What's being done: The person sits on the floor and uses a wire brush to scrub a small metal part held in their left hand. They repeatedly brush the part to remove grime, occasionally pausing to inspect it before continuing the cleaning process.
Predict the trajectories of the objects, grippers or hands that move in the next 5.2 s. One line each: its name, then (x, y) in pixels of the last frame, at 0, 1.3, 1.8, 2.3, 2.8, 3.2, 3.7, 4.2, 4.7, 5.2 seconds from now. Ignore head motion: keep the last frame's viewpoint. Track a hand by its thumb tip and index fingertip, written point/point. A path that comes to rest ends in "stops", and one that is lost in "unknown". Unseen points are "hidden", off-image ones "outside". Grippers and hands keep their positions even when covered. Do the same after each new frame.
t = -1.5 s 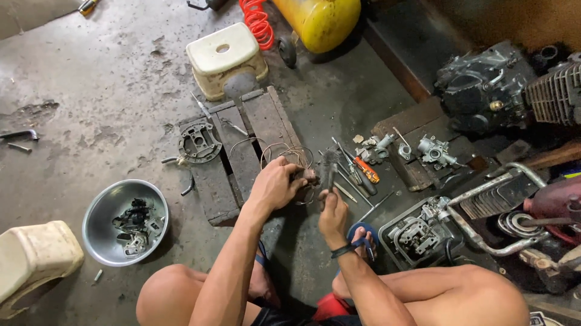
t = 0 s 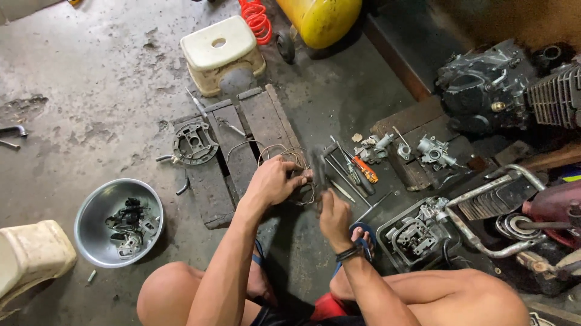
wire brush with red handle: (320, 177) (330, 173) (328, 171) (321, 177) (323, 182) (324, 176) (324, 190) (331, 196) (406, 146) (382, 154)
small metal coil part with wires: (304, 177) (305, 175) (304, 175) (303, 174) (304, 174) (306, 175) (304, 176) (306, 177) (273, 215) (273, 215)
left hand: (303, 180)/(301, 172) (303, 178)/(302, 170) (305, 177)/(303, 169) (306, 177)/(304, 169) (305, 178)/(303, 170) (305, 177)/(303, 169) (304, 181)/(303, 170) (305, 178)/(303, 169) (419, 237)/(410, 230) (353, 265)/(358, 236)
right hand: (331, 193)/(321, 203) (337, 188)/(326, 196) (336, 186)/(321, 197) (335, 189)/(328, 199) (331, 199)/(331, 200) (332, 192)/(330, 200) (331, 206)/(330, 212) (341, 212)/(339, 213) (387, 172)/(408, 182) (389, 168)/(367, 183)

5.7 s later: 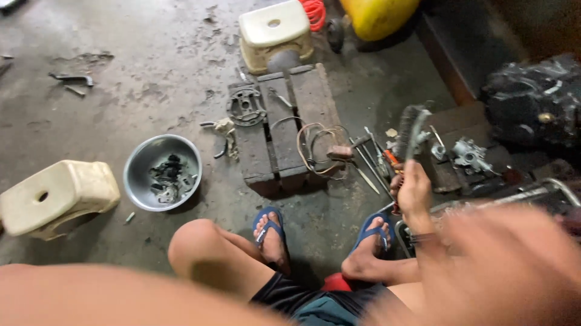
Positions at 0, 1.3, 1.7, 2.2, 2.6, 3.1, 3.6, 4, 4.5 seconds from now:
wire brush with red handle: (408, 148) (392, 178) (394, 177) (396, 178) (400, 178) (382, 176) (364, 163) (361, 172) (363, 157)
small metal coil part with wires: (340, 153) (341, 176) (344, 178) (346, 175) (338, 158) (335, 151) stops
left hand: (376, 214)/(410, 191) (342, 185)/(343, 161) (344, 188)/(348, 162) (342, 185)/(346, 169) (338, 164)/(340, 155) (328, 149)/(342, 143) (337, 155)/(339, 145) (337, 155)/(340, 144) (338, 152)/(341, 132)
right hand: (416, 166)/(396, 175) (388, 197)/(383, 196) (390, 198)/(386, 196) (388, 199)/(387, 195) (389, 202)/(390, 197) (383, 206)/(389, 188) (364, 191)/(372, 173) (358, 199)/(366, 183) (360, 183)/(369, 167)

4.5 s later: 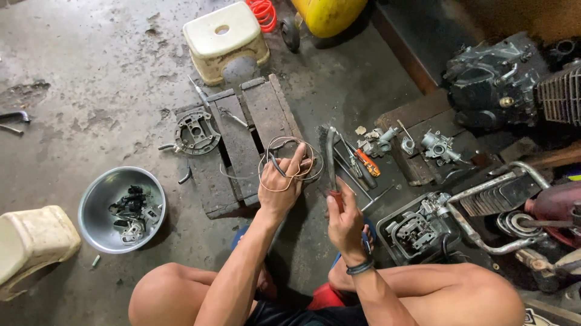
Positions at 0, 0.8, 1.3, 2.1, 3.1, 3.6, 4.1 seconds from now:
wire brush with red handle: (330, 170) (333, 185) (334, 181) (328, 186) (330, 190) (335, 193) (340, 204)
right hand: (331, 199)/(338, 180) (337, 215)/(343, 198) (336, 211)/(344, 194) (325, 214)/(333, 199) (329, 219)/(335, 205) (335, 220)/(343, 205) (339, 233)/(346, 216)

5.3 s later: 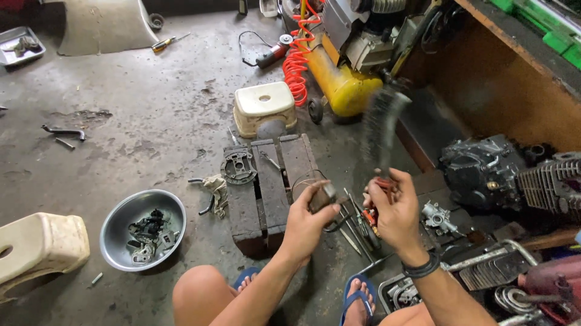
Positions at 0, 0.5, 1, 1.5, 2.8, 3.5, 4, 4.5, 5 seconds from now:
wire brush with red handle: (381, 152) (351, 169) (349, 164) (393, 143) (357, 214) (375, 177) (371, 184) (359, 184) (348, 186)
small metal coil part with wires: (321, 197) (335, 212) (310, 204) (297, 211) (320, 204) (343, 199) (343, 191) (335, 191) (328, 201)
left hand: (339, 205)/(329, 182) (344, 224)/(318, 168) (316, 215)/(309, 196) (303, 218)/(299, 207) (318, 210)/(323, 198) (342, 199)/(332, 174) (300, 223)/(289, 207) (286, 212)/(273, 207) (324, 210)/(327, 193)
right hand: (375, 186)/(383, 173) (347, 208)/(348, 196) (344, 190)/(342, 187) (379, 167)/(380, 164) (371, 227)/(358, 236) (355, 195)/(353, 195) (351, 194)/(352, 198) (339, 194)/(341, 199) (331, 196)/(333, 202)

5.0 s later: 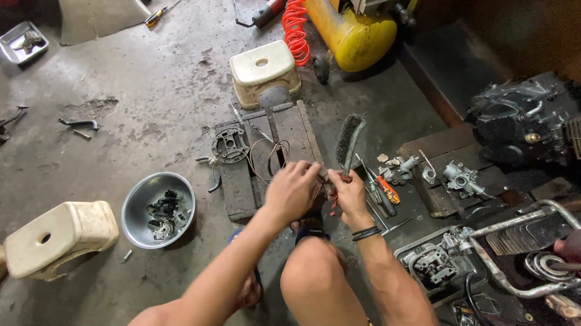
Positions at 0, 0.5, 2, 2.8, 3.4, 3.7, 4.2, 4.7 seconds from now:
wire brush with red handle: (347, 156) (348, 160) (354, 191) (359, 219) (354, 199) (359, 218) (362, 204) (357, 199)
small metal coil part with wires: (323, 175) (325, 178) (323, 190) stops
left hand: (318, 186)/(319, 167) (324, 181)/(325, 173) (322, 197)/(323, 185) stops
right hand: (329, 169)/(332, 174) (336, 175)/(342, 181) (367, 201)/(352, 211) (368, 231)/(365, 240) (363, 207)/(357, 208) (370, 223)/(373, 235) (374, 213)/(372, 228) (369, 205)/(364, 211)

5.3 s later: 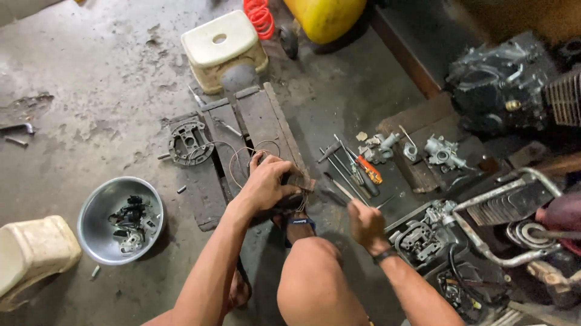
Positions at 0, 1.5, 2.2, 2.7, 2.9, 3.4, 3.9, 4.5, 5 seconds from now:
wire brush with red handle: (340, 200) (336, 183) (345, 206) (346, 189) (327, 184) (341, 197) (347, 195) (338, 178) (318, 173)
left hand: (300, 195)/(292, 177) (299, 194)/(293, 177) (299, 195)/(294, 178) (301, 193)/(294, 176) (298, 192)/(292, 177) (299, 193)/(295, 176) (298, 192)/(295, 175) (299, 192)/(294, 170) (300, 192)/(289, 163)
right hand: (351, 205)/(355, 219) (348, 187)/(349, 200) (354, 213)/(365, 224) (356, 196)/(363, 207) (339, 189)/(341, 198) (351, 204)/(355, 218) (360, 203)/(365, 216) (350, 183)/(350, 198) (334, 183)/(339, 195)

